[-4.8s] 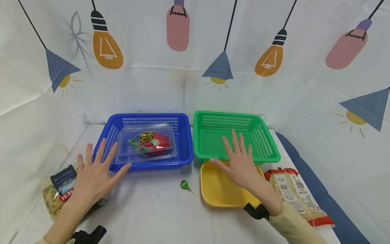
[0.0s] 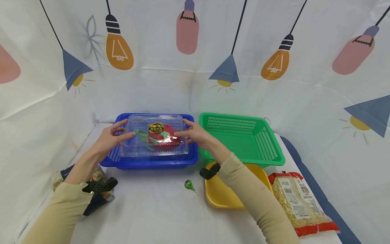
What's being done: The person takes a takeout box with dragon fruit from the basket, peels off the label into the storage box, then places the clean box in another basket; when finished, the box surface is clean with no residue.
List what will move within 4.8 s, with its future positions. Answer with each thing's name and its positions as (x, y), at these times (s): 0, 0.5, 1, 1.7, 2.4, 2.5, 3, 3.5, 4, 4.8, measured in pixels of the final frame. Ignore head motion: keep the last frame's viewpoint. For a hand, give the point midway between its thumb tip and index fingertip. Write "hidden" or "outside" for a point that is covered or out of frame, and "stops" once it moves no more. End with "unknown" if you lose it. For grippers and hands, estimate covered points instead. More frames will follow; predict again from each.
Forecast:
clear plastic takeout box with dragon fruit: (155, 136) (156, 137) (154, 152) (152, 181) (152, 199) (153, 199) (154, 195) stops
round black and yellow sticker label: (156, 128) (156, 128) (155, 145) (152, 174) (153, 193) (154, 193) (154, 189) stops
left hand: (128, 126) (126, 125) (122, 139) (121, 168) (126, 187) (127, 186) (129, 182) (131, 181) stops
right hand: (178, 126) (181, 127) (183, 141) (183, 167) (181, 186) (181, 186) (179, 183) (167, 189) (156, 188) (158, 184)

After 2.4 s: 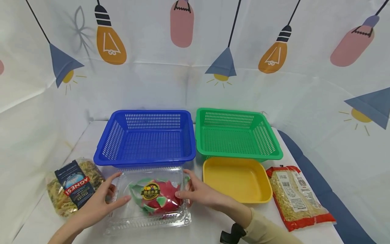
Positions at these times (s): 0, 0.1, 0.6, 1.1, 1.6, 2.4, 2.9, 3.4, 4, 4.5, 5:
round black and yellow sticker label: (151, 191) (151, 191) (151, 187) (152, 186) (152, 185) (152, 185) (152, 185) (154, 183) (168, 180) (187, 173) (210, 169)
left hand: (123, 186) (124, 185) (126, 180) (128, 179) (128, 179) (128, 179) (128, 179) (128, 179) (127, 179) (127, 179) (122, 179)
right hand: (179, 183) (178, 183) (176, 181) (165, 186) (153, 186) (155, 181) (154, 182) (158, 179) (168, 179) (188, 175) (211, 173)

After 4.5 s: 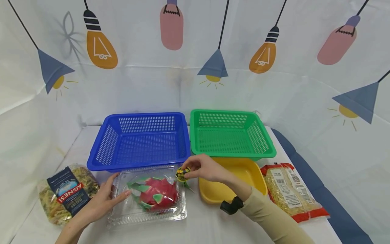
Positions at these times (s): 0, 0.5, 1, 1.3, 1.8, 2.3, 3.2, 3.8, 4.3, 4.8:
round black and yellow sticker label: (182, 174) (205, 169) (211, 176) (211, 179) stops
right hand: (183, 176) (206, 173) (213, 179) (212, 181) (215, 182) (212, 183) (221, 182) (220, 180) (192, 176) (169, 176)

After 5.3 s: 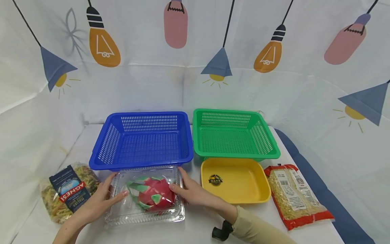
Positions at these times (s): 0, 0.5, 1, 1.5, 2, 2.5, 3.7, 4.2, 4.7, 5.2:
clear plastic takeout box with dragon fruit: (146, 194) (146, 197) (148, 201) (158, 197) (168, 193) (178, 188) (208, 179) (220, 169) (226, 152) (229, 139)
left hand: (119, 183) (119, 184) (119, 186) (125, 183) (134, 178) (146, 174) (179, 166) (190, 156) (197, 140) (202, 127)
right hand: (173, 176) (174, 179) (179, 182) (187, 176) (196, 171) (207, 167) (241, 162) (252, 154) (256, 141) (257, 130)

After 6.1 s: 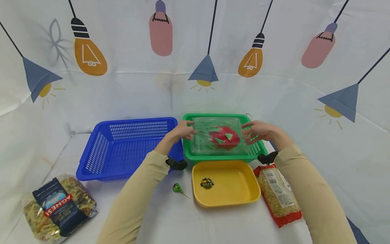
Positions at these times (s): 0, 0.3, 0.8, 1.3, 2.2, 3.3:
left hand: (195, 128) (198, 134) (199, 137) (199, 141) (199, 141) (205, 147)
right hand: (243, 130) (243, 134) (241, 138) (242, 139) (242, 139) (243, 143)

